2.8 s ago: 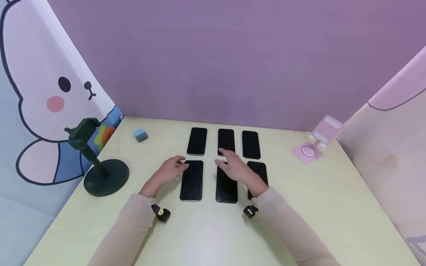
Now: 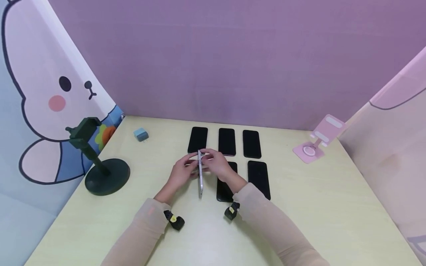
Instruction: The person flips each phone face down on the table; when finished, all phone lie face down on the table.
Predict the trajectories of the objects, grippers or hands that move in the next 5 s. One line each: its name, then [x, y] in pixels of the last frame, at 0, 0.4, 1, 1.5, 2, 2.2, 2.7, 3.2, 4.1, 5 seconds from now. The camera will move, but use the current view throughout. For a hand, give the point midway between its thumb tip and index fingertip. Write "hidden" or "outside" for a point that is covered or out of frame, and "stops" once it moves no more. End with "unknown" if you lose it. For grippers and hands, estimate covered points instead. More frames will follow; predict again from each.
white smartphone: [200, 174] [200, 174] [196, 175] [195, 176] [192, 177] stops
left hand: [196, 158] [196, 157] [193, 155] [188, 161] [186, 162] [186, 164] [200, 161] [218, 165] stops
right hand: [200, 155] [198, 156] [196, 161] [198, 163] [198, 164] [197, 165] [214, 161] [233, 167] [232, 168] [233, 162]

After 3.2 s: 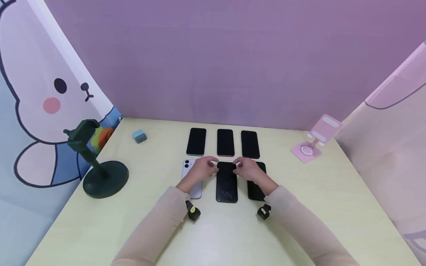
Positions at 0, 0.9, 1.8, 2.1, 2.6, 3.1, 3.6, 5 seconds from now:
left hand: [217, 166] [219, 167] [220, 166] [221, 165] [226, 163] [227, 159] [227, 159] [218, 162]
right hand: [232, 167] [232, 169] [232, 162] [232, 161] [231, 157] [231, 157] [231, 158] [226, 167]

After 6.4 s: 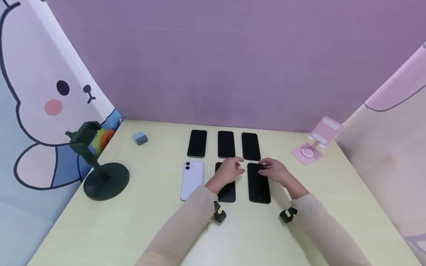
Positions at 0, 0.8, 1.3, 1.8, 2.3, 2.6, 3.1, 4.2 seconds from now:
left hand: [244, 166] [251, 168] [250, 170] [250, 170] [252, 169] [254, 169] [258, 165] [255, 160]

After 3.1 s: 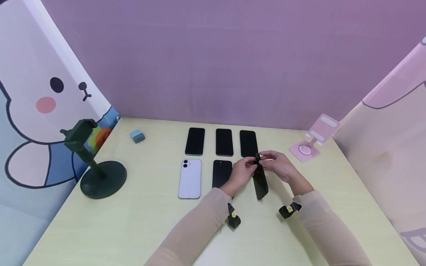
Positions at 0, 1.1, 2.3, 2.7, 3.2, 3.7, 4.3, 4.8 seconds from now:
left hand: [256, 163] [253, 157] [247, 163] [245, 164] [245, 161] [244, 148] stops
right hand: [259, 158] [255, 162] [254, 167] [254, 168] [256, 164] [256, 149] stops

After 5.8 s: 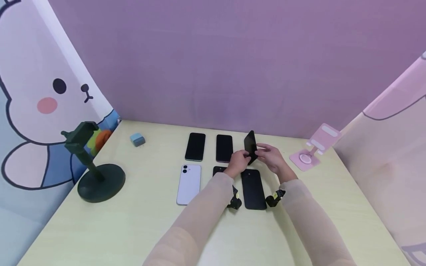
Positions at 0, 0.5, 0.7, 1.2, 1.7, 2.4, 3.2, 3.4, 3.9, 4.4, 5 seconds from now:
left hand: [249, 156] [250, 150] [250, 149] [249, 148] [245, 150] [243, 156] [242, 156] [238, 152] [220, 149] [219, 154] [218, 154]
right hand: [256, 148] [254, 148] [254, 148] [251, 153] [250, 155] [251, 157] [252, 157] [247, 152] [229, 152] stops

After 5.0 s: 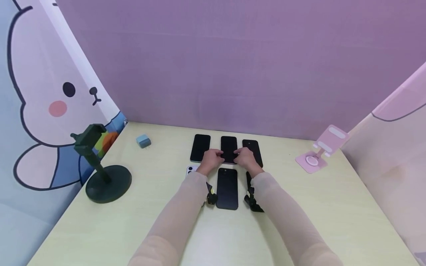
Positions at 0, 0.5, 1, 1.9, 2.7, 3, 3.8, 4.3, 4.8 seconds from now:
left hand: [223, 156] [223, 156] [225, 155] [231, 148] [230, 146] [228, 144] [221, 151] [221, 154] [221, 156]
right hand: [234, 156] [234, 155] [235, 150] [233, 147] [233, 147] [230, 150] [230, 157] stops

